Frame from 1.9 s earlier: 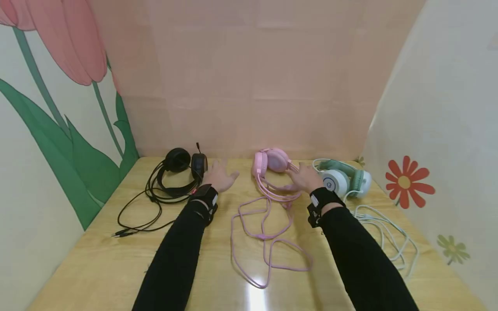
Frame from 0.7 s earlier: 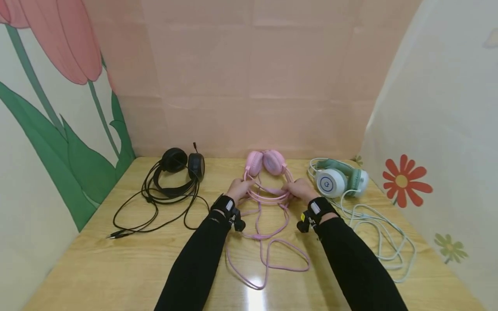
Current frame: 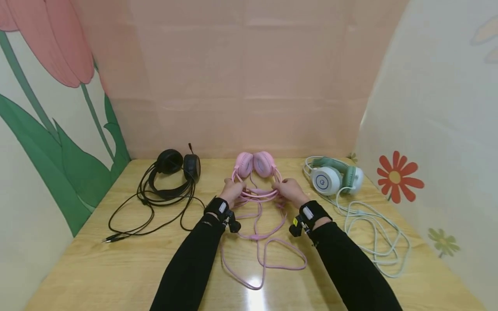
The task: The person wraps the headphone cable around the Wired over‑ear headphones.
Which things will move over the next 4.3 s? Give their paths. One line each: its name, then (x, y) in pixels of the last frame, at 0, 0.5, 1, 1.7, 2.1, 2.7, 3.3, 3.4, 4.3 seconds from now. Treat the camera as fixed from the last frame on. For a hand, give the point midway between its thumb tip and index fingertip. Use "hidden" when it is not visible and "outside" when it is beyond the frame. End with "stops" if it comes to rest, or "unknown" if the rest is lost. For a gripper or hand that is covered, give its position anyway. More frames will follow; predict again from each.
pink wired over-ear headphones: (255, 174) (251, 169) (249, 160) (249, 160) (253, 163) (257, 169) (256, 172) (256, 172) (263, 156)
left hand: (254, 183) (249, 178) (246, 173) (240, 169) (244, 171) (248, 173) (247, 176) (247, 176) (251, 150)
right hand: (288, 188) (283, 182) (280, 171) (286, 164) (290, 165) (293, 165) (297, 167) (297, 166) (291, 153)

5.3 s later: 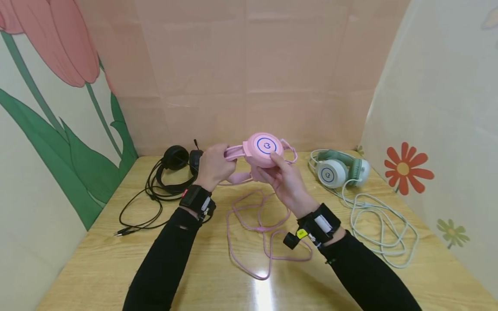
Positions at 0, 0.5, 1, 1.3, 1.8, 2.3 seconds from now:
left hand: (243, 159) (243, 159) (242, 160) (242, 156) (238, 153) (237, 151)
right hand: (284, 152) (282, 153) (282, 154) (281, 159) (288, 175) (293, 186)

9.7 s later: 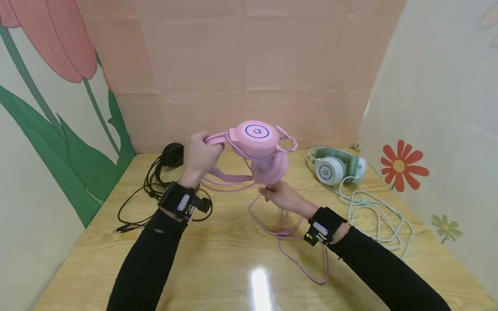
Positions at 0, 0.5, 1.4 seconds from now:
pink wired over-ear headphones: (254, 154) (244, 150) hidden
right hand: (276, 194) (286, 200) unknown

